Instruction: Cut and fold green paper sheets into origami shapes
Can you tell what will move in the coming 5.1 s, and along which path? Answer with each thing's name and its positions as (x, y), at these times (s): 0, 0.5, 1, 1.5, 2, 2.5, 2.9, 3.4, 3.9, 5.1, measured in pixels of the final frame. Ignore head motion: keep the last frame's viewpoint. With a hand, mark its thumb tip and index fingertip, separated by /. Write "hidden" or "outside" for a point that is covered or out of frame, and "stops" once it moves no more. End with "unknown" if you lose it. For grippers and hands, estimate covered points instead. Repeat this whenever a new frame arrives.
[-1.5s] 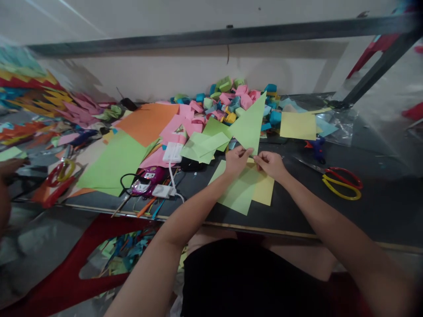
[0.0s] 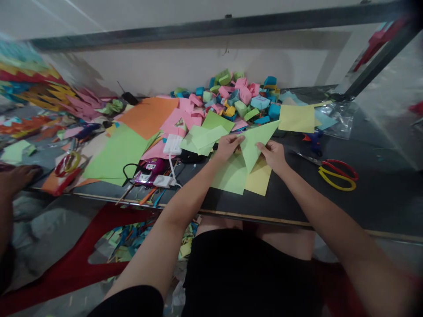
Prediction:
light green folded paper triangle: (255, 143) (257, 142) (256, 141) (258, 138) (263, 136) (267, 129) (274, 127) (260, 129) (243, 126) (249, 121)
left hand: (248, 134)/(239, 146) (248, 134)/(237, 146) (249, 133)/(239, 146) (261, 151)/(256, 149) (261, 154)/(258, 159) (258, 149)/(255, 154) (256, 152)/(252, 154) (236, 132)/(232, 135) (260, 144)/(257, 147) (228, 120)/(226, 124)
right hand: (255, 142)/(257, 147) (256, 141)/(258, 148) (256, 143)/(259, 149) (260, 140)/(266, 150) (286, 122)/(282, 131) (296, 116)/(291, 119) (305, 110)/(301, 117) (281, 140)/(283, 142) (258, 141)/(260, 144) (260, 142)/(263, 144)

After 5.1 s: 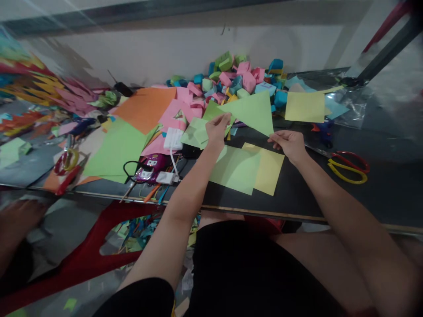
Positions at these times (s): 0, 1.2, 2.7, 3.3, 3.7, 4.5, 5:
light green folded paper triangle: (254, 111) (257, 114) (260, 132) (263, 137) (266, 136) (268, 143) (269, 144)
left hand: (231, 110)/(229, 115) (246, 120)/(245, 123) (256, 125)/(252, 136) (255, 129)/(249, 113) (264, 133)/(254, 113) (263, 131)/(261, 133) (263, 133)/(261, 135)

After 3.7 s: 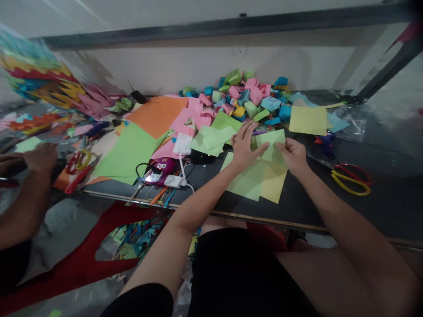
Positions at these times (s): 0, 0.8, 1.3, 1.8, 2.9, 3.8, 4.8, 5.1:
light green folded paper triangle: (272, 145) (274, 152) (274, 153) (273, 154) (271, 146) (274, 160) (258, 137) (255, 136)
left hand: (270, 142)/(260, 124) (269, 141)/(267, 142) (269, 142)/(267, 144) (269, 142)/(268, 146) (275, 147)/(272, 146) (275, 144)/(270, 146) (256, 133)/(250, 144) (252, 131)/(250, 139)
right hand: (274, 143)/(271, 144) (277, 140)/(274, 142) (276, 141)/(274, 143) (273, 142)/(272, 145) (275, 143)/(273, 141) (273, 142)/(274, 143) (260, 151)/(262, 156) (269, 144)/(267, 145)

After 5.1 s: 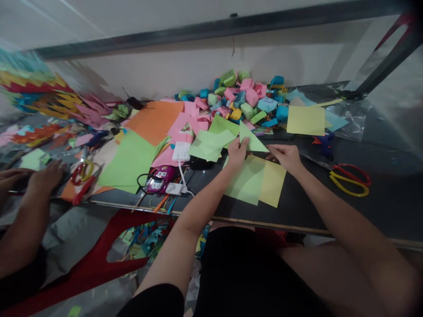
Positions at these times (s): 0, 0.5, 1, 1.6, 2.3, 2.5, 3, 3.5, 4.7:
light green folded paper triangle: (251, 140) (250, 139) (256, 143) (263, 139) (262, 144) (260, 143) (258, 139) (253, 135) (262, 144)
left hand: (247, 135)/(246, 143) (248, 136)/(245, 146) (260, 148)/(248, 156) (262, 144)/(255, 153) (263, 150)/(256, 159) (263, 149)/(255, 157) (261, 142)/(250, 153) (250, 133)/(246, 142) (261, 146)/(255, 154)
right hand: (265, 148)/(263, 147) (263, 148)/(263, 151) (276, 138)/(275, 142) (266, 142)/(271, 154) (273, 140)/(275, 152) (279, 138)/(278, 146) (278, 138)/(277, 143) (266, 144)/(266, 147) (261, 150)/(263, 156)

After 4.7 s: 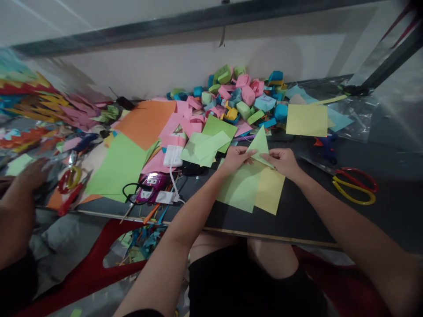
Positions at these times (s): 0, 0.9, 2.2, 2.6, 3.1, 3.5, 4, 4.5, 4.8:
light green folded paper triangle: (260, 147) (269, 146) (262, 142) (263, 143) (262, 142) (262, 143) (262, 141) (274, 163) (275, 164)
left hand: (260, 149)/(254, 157) (263, 150)/(260, 153) (258, 144)/(256, 151) (261, 149)/(256, 154) (263, 150)/(256, 156) (261, 146)/(254, 158) (259, 145)/(253, 156) (270, 160)/(261, 170) (271, 164)/(261, 172)
right hand: (260, 154)/(262, 159) (258, 163)/(262, 163) (260, 159)/(263, 162) (261, 157)/(270, 167) (270, 151)/(272, 161) (267, 153)/(273, 164) (264, 154)/(270, 165) (261, 156)/(266, 156) (269, 150)/(268, 157)

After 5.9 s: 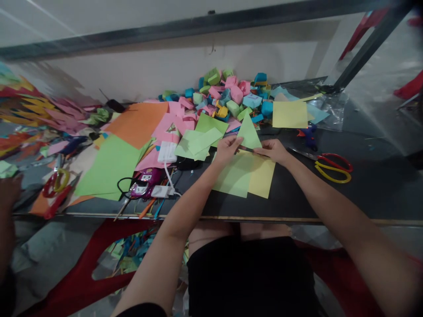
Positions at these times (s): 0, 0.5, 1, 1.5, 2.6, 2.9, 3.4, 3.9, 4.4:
light green folded paper triangle: (249, 134) (253, 138) (252, 137) (254, 139) (252, 137) (246, 135) (248, 137) (251, 134) (252, 142)
left hand: (246, 136)/(241, 145) (249, 140)/(247, 135) (249, 144)/(242, 128) (250, 148)/(247, 135) (245, 139)/(242, 148) (238, 132)/(235, 141) (238, 133)/(232, 146) (239, 136)/(238, 143) (249, 142)/(246, 139)
right hand: (253, 150)/(254, 153) (252, 151)/(256, 156) (253, 150)/(255, 154) (261, 143)/(256, 148) (254, 148)/(263, 151) (257, 141)/(256, 146) (257, 143)/(259, 146) (266, 139)/(267, 145) (261, 143)/(259, 143)

